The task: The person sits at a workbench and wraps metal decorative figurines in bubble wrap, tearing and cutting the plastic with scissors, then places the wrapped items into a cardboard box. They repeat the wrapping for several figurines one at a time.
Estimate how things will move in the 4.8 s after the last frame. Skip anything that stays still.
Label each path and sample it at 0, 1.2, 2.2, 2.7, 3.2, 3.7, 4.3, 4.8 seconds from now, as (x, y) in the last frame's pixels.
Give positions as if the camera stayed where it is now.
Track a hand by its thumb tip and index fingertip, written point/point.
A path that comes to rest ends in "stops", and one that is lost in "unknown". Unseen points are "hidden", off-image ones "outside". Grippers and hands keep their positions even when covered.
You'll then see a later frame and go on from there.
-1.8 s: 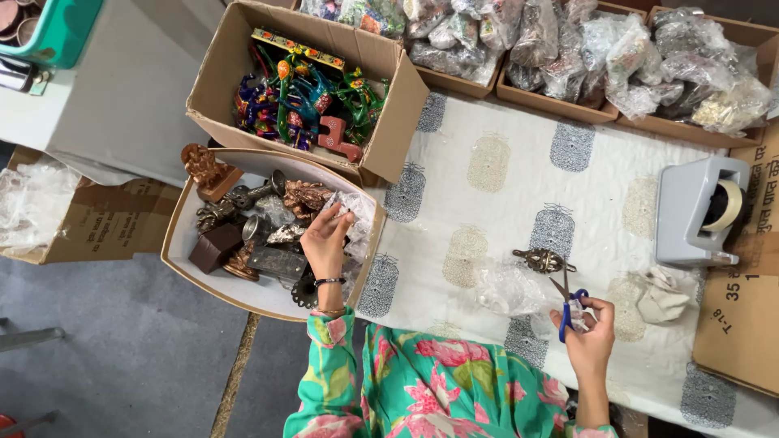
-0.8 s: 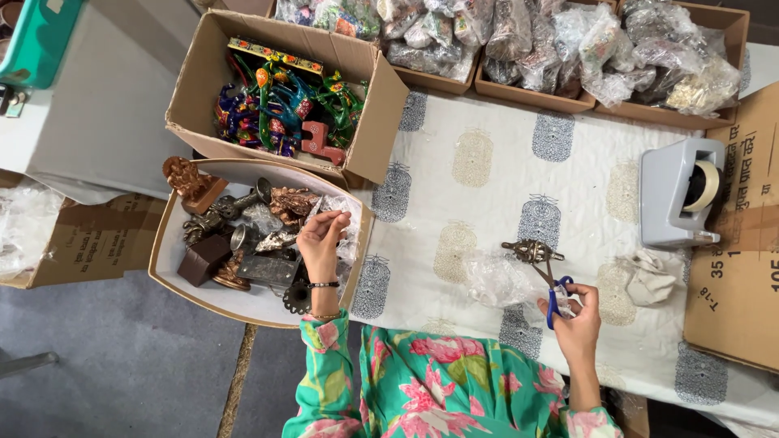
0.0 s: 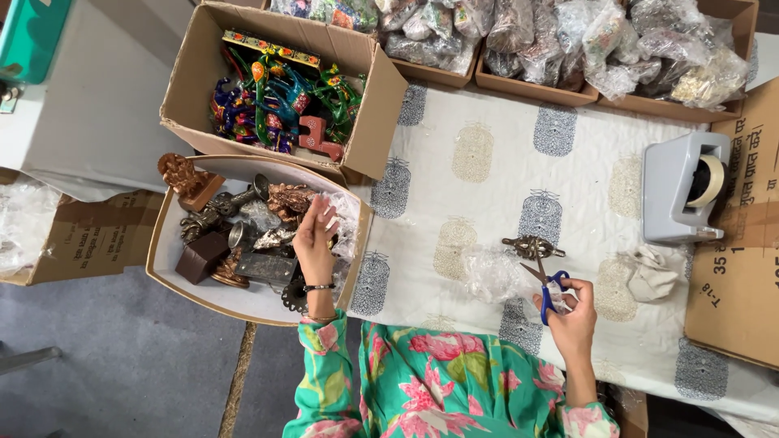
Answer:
blue-handled scissors: (545, 286) (568, 286) (591, 293) (615, 293) (575, 282) (581, 278) (529, 286) (610, 319)
clear plastic wrap sheet: (499, 276) (499, 276) (532, 289) (537, 297) (536, 302) (543, 305) (498, 312) (508, 304)
left hand: (322, 213)/(320, 197) (325, 218)/(322, 207) (504, 297)/(509, 289) (500, 254)/(499, 254) (505, 244)/(501, 230) (510, 253)/(507, 251) (466, 236)/(467, 238) (483, 244)/(479, 246)
right hand: (536, 297)/(563, 283) (536, 297)/(559, 277) (555, 301)/(560, 295) (566, 299)/(586, 283) (527, 296)/(551, 275) (535, 295)/(561, 276) (508, 308)/(523, 281) (597, 342)/(621, 307)

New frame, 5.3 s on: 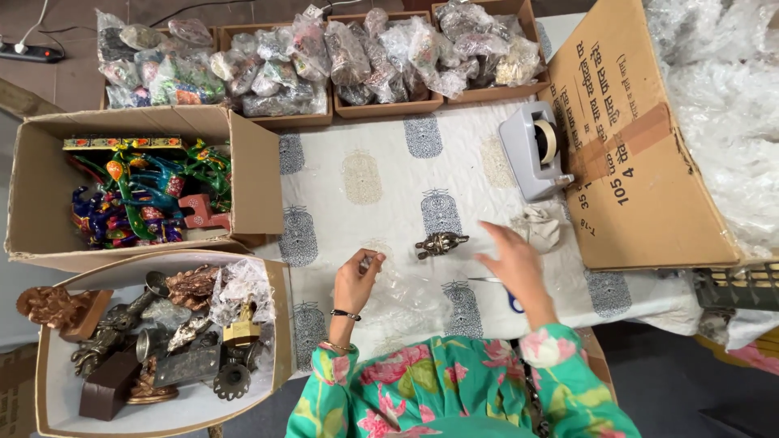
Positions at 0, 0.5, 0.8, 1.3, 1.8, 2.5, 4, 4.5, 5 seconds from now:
metal turtle figurine: (441, 243) (471, 213) (476, 217) stops
clear plastic wrap sheet: (408, 296) (410, 287) (408, 285) (407, 276) (401, 274) (408, 284) (429, 288) stops
left hand: (382, 255)/(378, 259) (387, 255)/(384, 258) (392, 250)/(388, 252) (392, 246)/(390, 252) (377, 256)/(382, 253) (380, 261)/(383, 256) (431, 264)/(432, 236) (427, 257)/(415, 254) (424, 254)/(417, 255)
right hand: (476, 255)/(483, 221) (459, 219)/(476, 196) (418, 257)/(424, 226) (417, 279)/(415, 275) (421, 280)/(423, 274) (443, 273)/(445, 270) (441, 269)/(438, 264) stops

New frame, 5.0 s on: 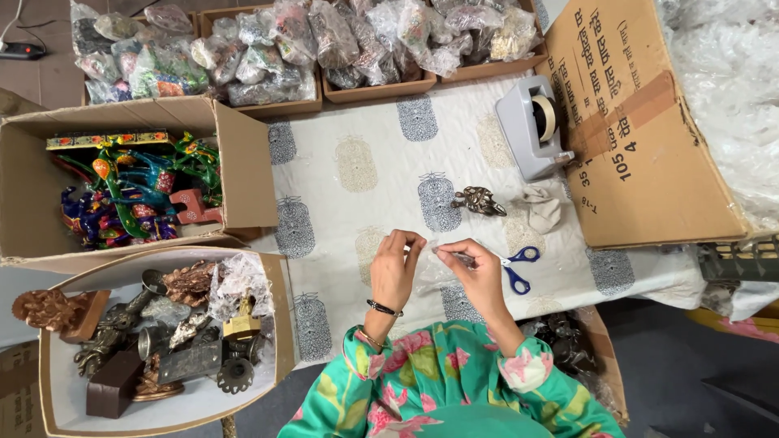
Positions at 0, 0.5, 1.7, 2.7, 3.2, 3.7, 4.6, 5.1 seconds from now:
left hand: (424, 242)/(417, 243) (424, 245)/(417, 247) (396, 236)/(392, 239) (391, 241)/(391, 248) (423, 251)/(420, 250) (411, 241)/(405, 243) (436, 245)/(441, 234) (428, 242)/(416, 228)
right hand: (442, 255)/(442, 250) (440, 257)/(450, 247) (443, 257)/(451, 254) (442, 250)/(447, 245) (434, 255)/(437, 247) (438, 249)/(457, 252) (449, 254)/(460, 248) (439, 263)/(447, 258)

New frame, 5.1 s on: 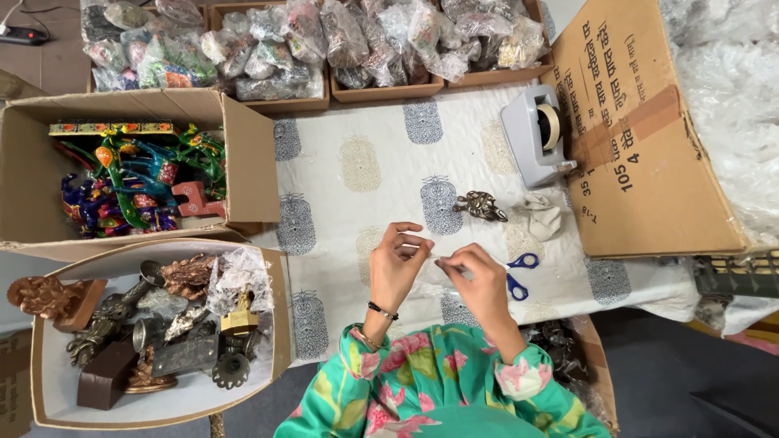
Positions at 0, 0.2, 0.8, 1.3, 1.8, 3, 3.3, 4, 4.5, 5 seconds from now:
clear plastic wrap sheet: (433, 280) (423, 283) (403, 291) (401, 287) (399, 290) (413, 272) (411, 271) (436, 270) (412, 259) (420, 264)
left hand: (429, 244)/(418, 230) (418, 241)/(393, 231) (395, 233)/(377, 229) (375, 230)/(355, 233) (256, 243)/(246, 252) (213, 270)/(202, 267) (218, 294)/(227, 281) (406, 268)/(405, 258) (366, 229)/(371, 230) (403, 249)/(392, 229)
right hand: (440, 265)/(448, 261) (436, 275)/(436, 272) (413, 280)/(427, 247) (421, 280)/(419, 272) (443, 278)/(442, 274) (430, 269)/(425, 266) (428, 271)/(424, 268) (455, 239)/(457, 232) (463, 260)/(462, 248) (432, 238)/(431, 231)

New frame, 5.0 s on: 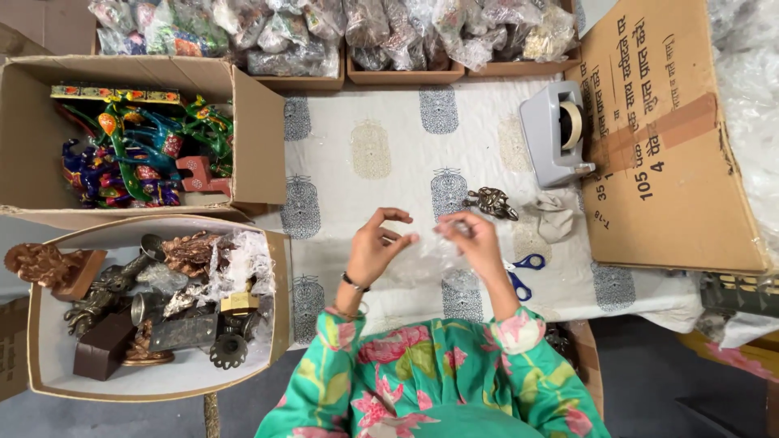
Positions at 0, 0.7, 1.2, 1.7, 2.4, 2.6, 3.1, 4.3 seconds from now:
clear plastic wrap sheet: (428, 253) (431, 253) (436, 236) (424, 253) (433, 250) (431, 258) (440, 258) (449, 274)
left hand: (414, 237)/(403, 216) (412, 245)/(396, 229) (422, 260)/(409, 245) (403, 237)/(393, 233) (407, 233)/(400, 220) (428, 233)/(427, 228) (444, 257)/(409, 209) (437, 252)/(443, 228)
right hand: (443, 227)/(442, 220) (454, 230)/(464, 201) (457, 238)/(451, 230) (446, 249)/(439, 230) (459, 234)/(456, 229) (438, 251)/(438, 239) (448, 239)/(444, 238) (521, 291)/(525, 274)

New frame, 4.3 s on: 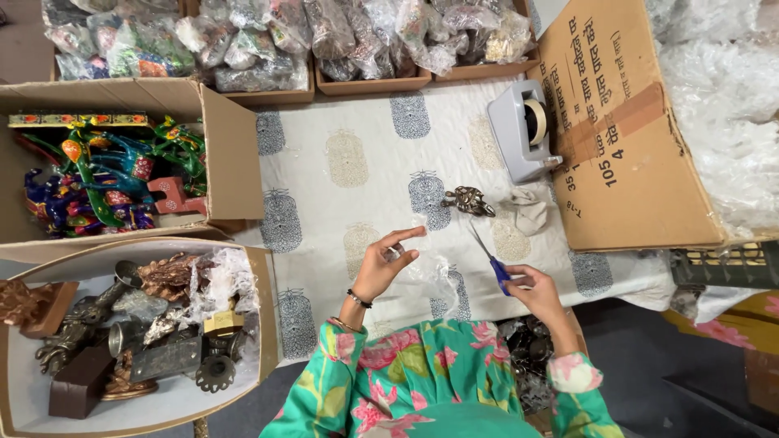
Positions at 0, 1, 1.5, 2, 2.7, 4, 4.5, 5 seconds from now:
blue-handled scissors: (494, 262) (491, 277) (481, 283) (478, 283) (482, 292) (490, 272) (485, 254) (419, 286)
clear plastic wrap sheet: (432, 275) (433, 281) (438, 286) (442, 289) (439, 293) (440, 294) (443, 287) (427, 282)
left hand: (418, 255)/(422, 231) (422, 280)/(433, 251) (428, 283)/(441, 255) (433, 288)/(444, 249) (429, 288)/(439, 251) (433, 288)/(439, 245) (427, 275)/(424, 236) (419, 263)/(419, 234)
right hand: (504, 286)/(506, 270) (508, 294)/(501, 282) (498, 298)/(490, 286) (492, 298)/(489, 291) (490, 310)/(497, 301) (488, 288)/(492, 281) (497, 257)/(497, 251) (444, 265)/(444, 238)

